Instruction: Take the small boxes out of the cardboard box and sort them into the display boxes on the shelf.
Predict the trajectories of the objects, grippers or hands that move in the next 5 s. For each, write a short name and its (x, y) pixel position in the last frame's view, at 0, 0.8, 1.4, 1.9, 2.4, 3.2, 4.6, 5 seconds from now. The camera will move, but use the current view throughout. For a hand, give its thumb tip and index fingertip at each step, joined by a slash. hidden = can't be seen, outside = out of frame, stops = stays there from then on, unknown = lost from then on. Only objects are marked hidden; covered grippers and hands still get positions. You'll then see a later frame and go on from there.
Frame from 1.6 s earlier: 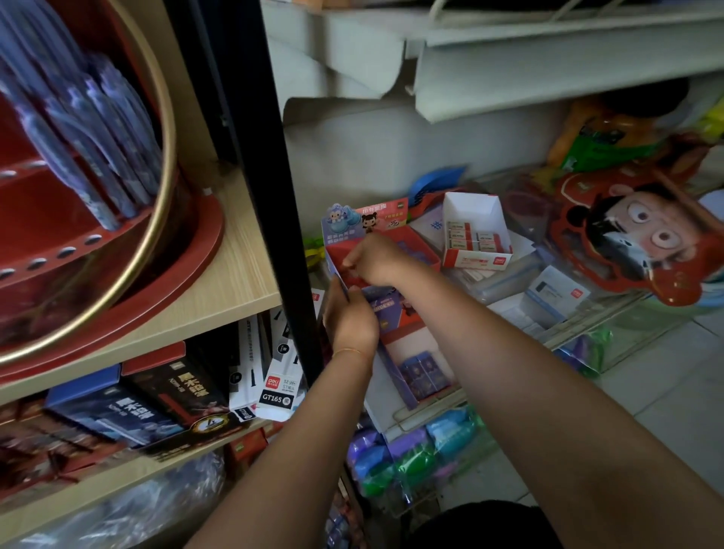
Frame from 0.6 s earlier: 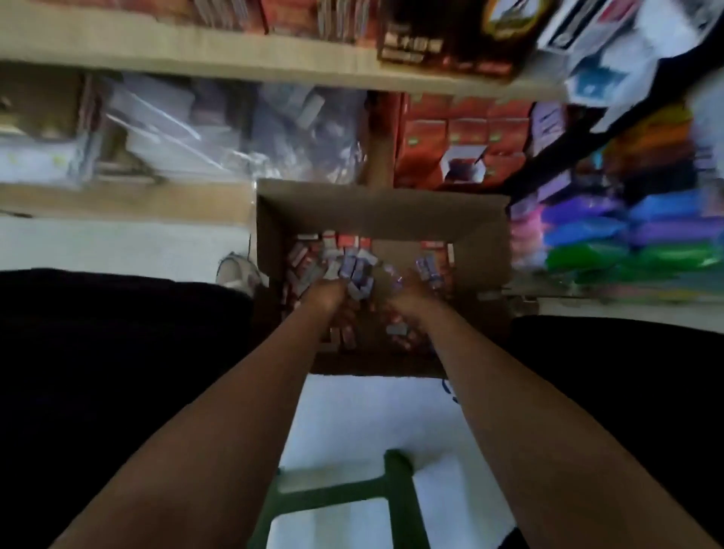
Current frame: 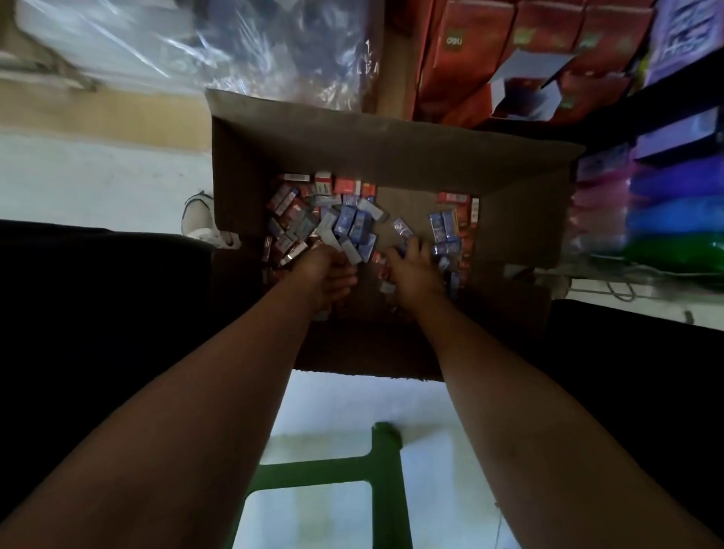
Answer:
handful of small red eraser boxes: hidden (378, 258) (392, 189) hidden (590, 24) hidden hidden hidden
small white eraser box: hidden hidden (375, 223) (599, 280) (490, 177) hidden outside outside
left hand: (344, 259)/(355, 262) (343, 250)/(355, 257) (357, 96)/(500, 132) unknown
right hand: (392, 298)/(389, 251) (367, 285)/(384, 238) (367, 264)/(407, 128) unknown

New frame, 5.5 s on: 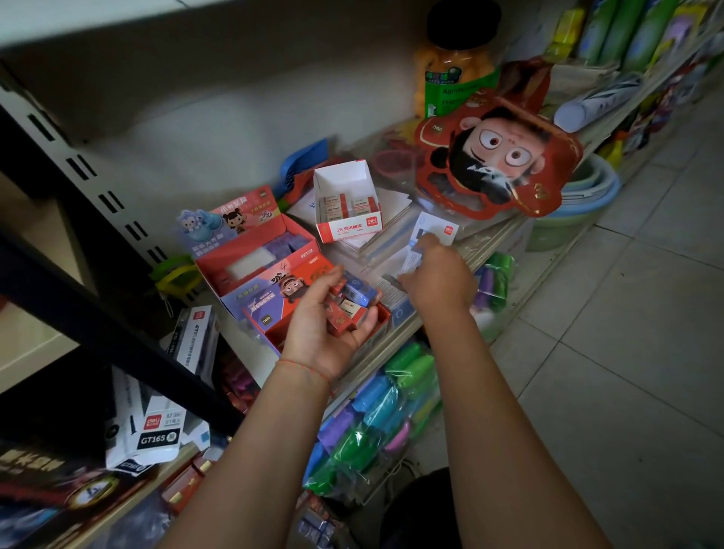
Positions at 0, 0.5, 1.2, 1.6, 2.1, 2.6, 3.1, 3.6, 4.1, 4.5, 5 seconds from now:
handful of small red eraser boxes: (343, 310) (342, 312) (345, 308) (355, 299) (354, 302) (348, 303) (348, 304) (348, 305) (335, 300) (313, 311) (294, 317)
small white eraser box: (411, 261) (407, 273) (396, 248) (411, 250) (408, 248) (398, 260) (396, 267) (395, 274) hidden hidden hidden
small blue eraser box: (360, 292) (359, 294) (361, 289) (372, 280) (370, 282) (363, 283) (361, 282) (361, 283) (354, 278) (349, 264) (362, 284)
small red and beige eraser box: (351, 308) (350, 309) (352, 305) (362, 296) (361, 299) (355, 300) (356, 300) (355, 301) (347, 297) (324, 307) (306, 315)
left hand: (351, 269)/(355, 273) (350, 271)/(353, 274) (351, 267)/(359, 270) (360, 255)/(369, 255) (359, 259)/(365, 260) (352, 262)/(354, 266) (351, 263)/(352, 266) (351, 263)/(354, 267) (330, 262)/(346, 254) (307, 271)/(327, 270) (286, 273)/(308, 286)
right hand: (396, 275)/(420, 246) (427, 261)/(427, 251) (399, 252)/(398, 229) (411, 259)/(402, 234) (404, 251)/(408, 245) (403, 250)/(405, 246) (416, 251)/(412, 244) (407, 271)/(400, 256) (350, 253)/(349, 251) (346, 263)/(347, 262) (324, 255)/(333, 260)

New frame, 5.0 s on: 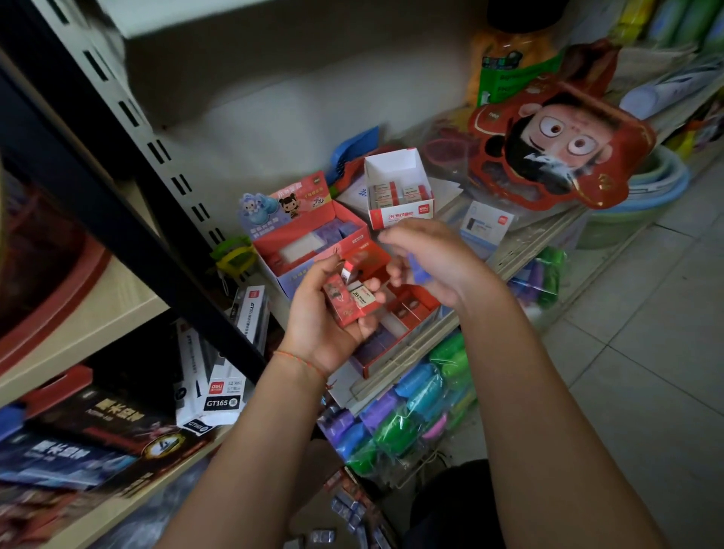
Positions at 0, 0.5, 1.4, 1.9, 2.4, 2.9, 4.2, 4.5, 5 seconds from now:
handful of small red eraser boxes: (351, 298) (334, 299) (348, 290) (331, 307) (332, 301) (343, 300) (355, 219) (366, 212) (347, 232)
small blue eraser box: (417, 269) (426, 246) hidden hidden hidden (386, 274) hidden hidden hidden
small red and beige eraser box: (362, 297) hidden hidden hidden (343, 304) (359, 289) (404, 149) (404, 171) (411, 191)
left hand: (344, 255)/(366, 269) (362, 286)/(361, 271) (363, 301)/(377, 301) (343, 298)/(343, 281) (346, 288)/(352, 279) (334, 272)/(368, 267) (377, 217)/(390, 200) (391, 206)/(393, 202) (390, 209)/(394, 207)
right hand: (381, 239)/(390, 245) (390, 254)/(389, 258) (388, 296)/(367, 302) (396, 303)/(380, 304) (392, 307)/(382, 308) (357, 295)/(347, 275) (406, 158)/(409, 156) (414, 167)/(409, 157) (408, 177)/(408, 182)

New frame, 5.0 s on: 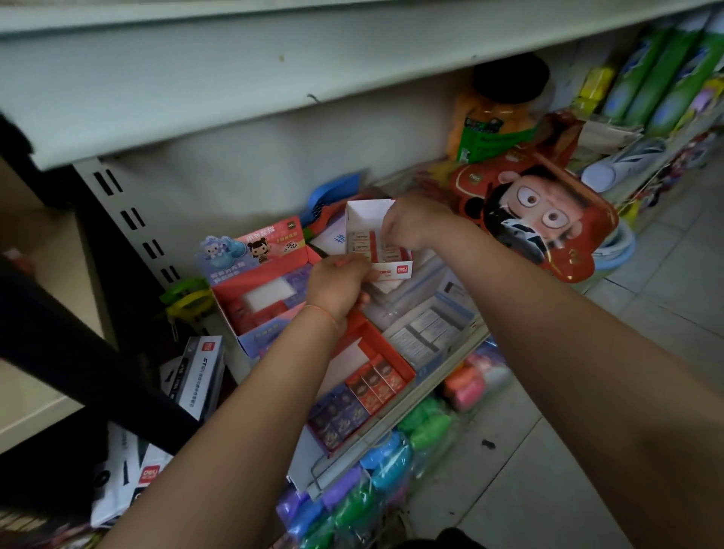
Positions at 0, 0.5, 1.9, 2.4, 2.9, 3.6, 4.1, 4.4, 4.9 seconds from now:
handful of small red eraser boxes: (321, 291) (293, 323) (276, 357) (278, 358) (274, 346) (266, 316) (262, 297) (251, 294) hidden
small blue eraser box: hidden (342, 286) (275, 287) (283, 292) (292, 297) (292, 297) hidden hidden hidden
left hand: (368, 267)/(373, 264) (284, 292)/(306, 294) (263, 324)/(287, 328) (262, 320)/(286, 325) (255, 315)/(286, 324) (298, 350)/(267, 316) (294, 348)/(270, 315) (286, 344)/(267, 317) (288, 346)/(268, 319)
right hand: (388, 231)/(387, 234) (345, 281)/(321, 253) (271, 268)/(269, 268) (276, 285)/(268, 266) (256, 266)/(269, 282) (296, 276)/(292, 272) (262, 295)/(262, 296) (246, 274)/(244, 272) (264, 284)/(261, 293)

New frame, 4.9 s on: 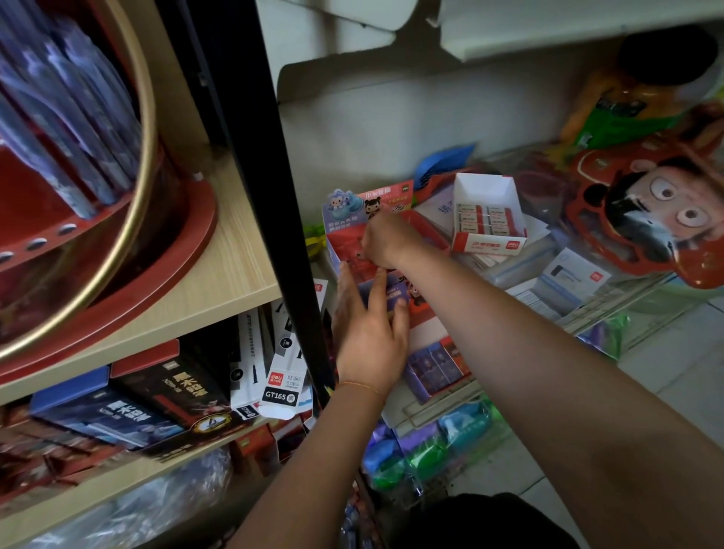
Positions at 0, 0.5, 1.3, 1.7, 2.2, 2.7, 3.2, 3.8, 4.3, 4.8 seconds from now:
left hand: (399, 297)/(378, 271) (398, 325)/(384, 293) outside outside outside outside outside outside outside outside
right hand: (370, 241)/(368, 248) (385, 244)/(383, 262) outside outside/(272, 536) outside outside outside outside outside outside

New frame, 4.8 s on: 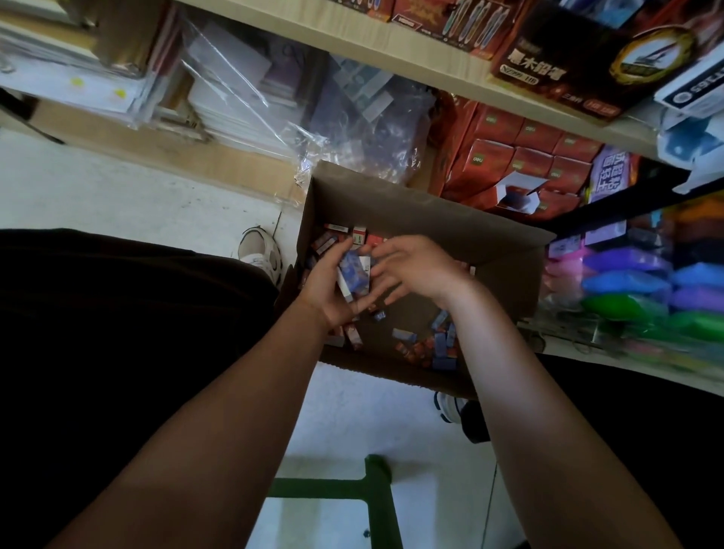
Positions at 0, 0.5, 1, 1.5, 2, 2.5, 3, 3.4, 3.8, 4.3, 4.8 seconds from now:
handful of blue and white eraser boxes: (353, 275) (341, 274) (327, 282) (322, 284) (328, 284) (329, 282) (357, 252) (465, 199) (545, 245) (591, 266) (611, 243)
small red and white eraser boxes: hidden hidden hidden hidden hidden (357, 289) (397, 233) (544, 209) (658, 216) (713, 198) outside
left hand: (355, 244)/(373, 251) (336, 250)/(355, 254) (323, 262)/(334, 264) (319, 264)/(332, 266) (322, 264)/(337, 267) (325, 260)/(340, 265) (350, 213)/(371, 225) (452, 138)/(512, 162) (552, 186)/(595, 206) (639, 205)/(658, 225) (678, 180)/(663, 206)
right hand: (383, 265)/(367, 257) (370, 272)/(372, 234) (345, 269)/(369, 239) (337, 275)/(358, 239) (351, 296)/(353, 263) (356, 294)/(354, 276) (385, 245)/(389, 220) (510, 204)/(506, 142) (637, 197)/(655, 164) (675, 204)/(687, 193) outside

